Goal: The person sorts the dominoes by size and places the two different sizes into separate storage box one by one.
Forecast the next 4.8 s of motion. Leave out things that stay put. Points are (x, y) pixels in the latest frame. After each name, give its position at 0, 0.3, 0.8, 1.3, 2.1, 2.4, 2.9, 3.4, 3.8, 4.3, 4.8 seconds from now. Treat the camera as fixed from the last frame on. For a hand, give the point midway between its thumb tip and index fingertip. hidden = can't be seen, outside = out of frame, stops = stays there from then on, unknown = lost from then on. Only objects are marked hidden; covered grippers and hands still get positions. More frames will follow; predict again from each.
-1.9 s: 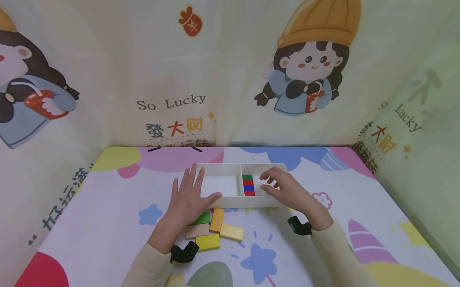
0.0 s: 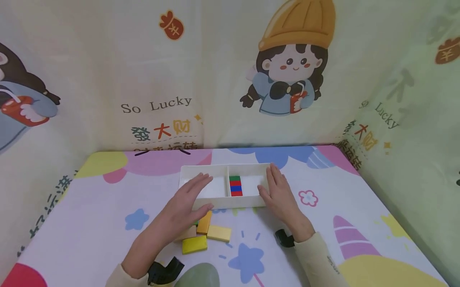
large pale yellow domino: (219, 233) (219, 233) (219, 233) (218, 233) (221, 221) (216, 213) (214, 191) (212, 182) (214, 181) (216, 182) (218, 181)
left hand: (211, 193) (217, 212) (221, 229) (220, 234) (220, 223) (216, 213) (213, 192) (212, 182) (213, 181) (217, 181) (218, 182)

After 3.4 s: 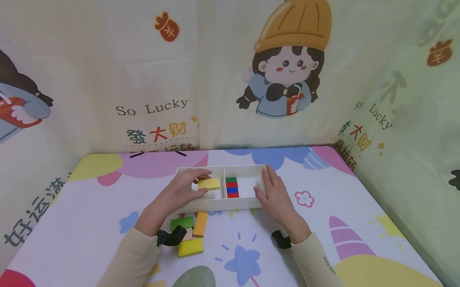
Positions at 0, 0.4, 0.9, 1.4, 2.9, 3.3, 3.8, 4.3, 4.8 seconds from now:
left hand: (209, 184) (210, 183) (214, 183) (215, 184) (211, 184) (213, 183) (207, 185) (202, 195) (202, 211)

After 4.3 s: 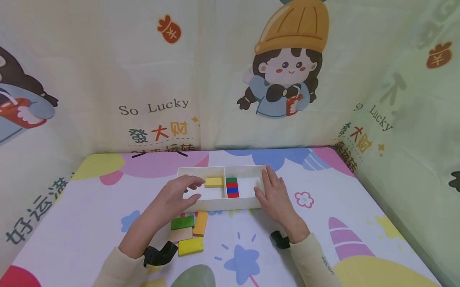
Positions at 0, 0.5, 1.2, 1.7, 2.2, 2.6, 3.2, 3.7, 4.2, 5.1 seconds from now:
large orange domino: hidden hidden (199, 220) (202, 221) (211, 224) (210, 221) (210, 221) (212, 218) (212, 212) (211, 190)
left hand: (201, 193) (201, 208) (205, 220) (206, 220) (213, 225) (211, 221) (208, 225) (210, 222) (210, 215) (209, 192)

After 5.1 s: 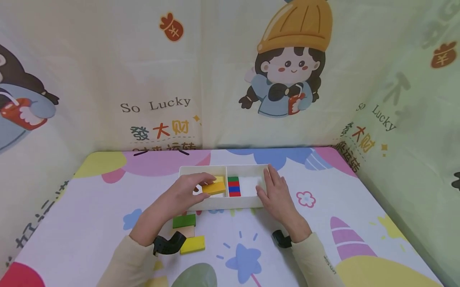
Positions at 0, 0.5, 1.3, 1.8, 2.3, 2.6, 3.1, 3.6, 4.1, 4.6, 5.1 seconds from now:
left hand: (212, 191) (211, 189) (211, 189) (212, 187) (215, 187) (212, 184) (201, 181) (193, 186) (185, 193) (179, 211) (178, 222)

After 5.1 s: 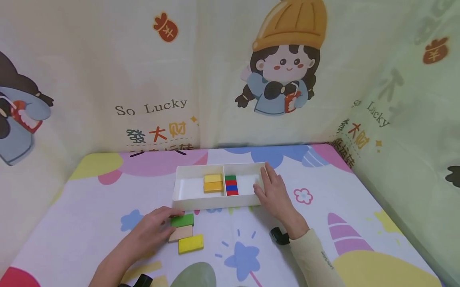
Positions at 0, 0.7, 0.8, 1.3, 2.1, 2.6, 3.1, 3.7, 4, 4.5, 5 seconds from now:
large green domino: (183, 220) (181, 221) (181, 220) (181, 221) (179, 218) (180, 215) (187, 206) (195, 192) (198, 188) (202, 187) (205, 189)
left hand: (177, 224) (176, 224) (177, 224) (178, 225) (176, 221) (176, 219) (183, 210) (191, 196) (194, 190) (200, 186) (202, 190)

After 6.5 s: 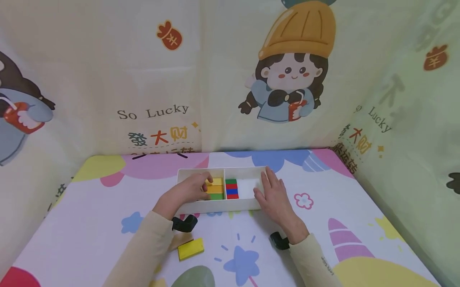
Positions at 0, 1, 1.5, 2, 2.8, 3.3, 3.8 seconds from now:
large natural wood domino: (181, 240) (181, 240) (181, 240) (182, 238) (180, 234) (180, 233) (182, 230)
left hand: (210, 192) (194, 200) (185, 213) (185, 235) (178, 238) (176, 235) (178, 233)

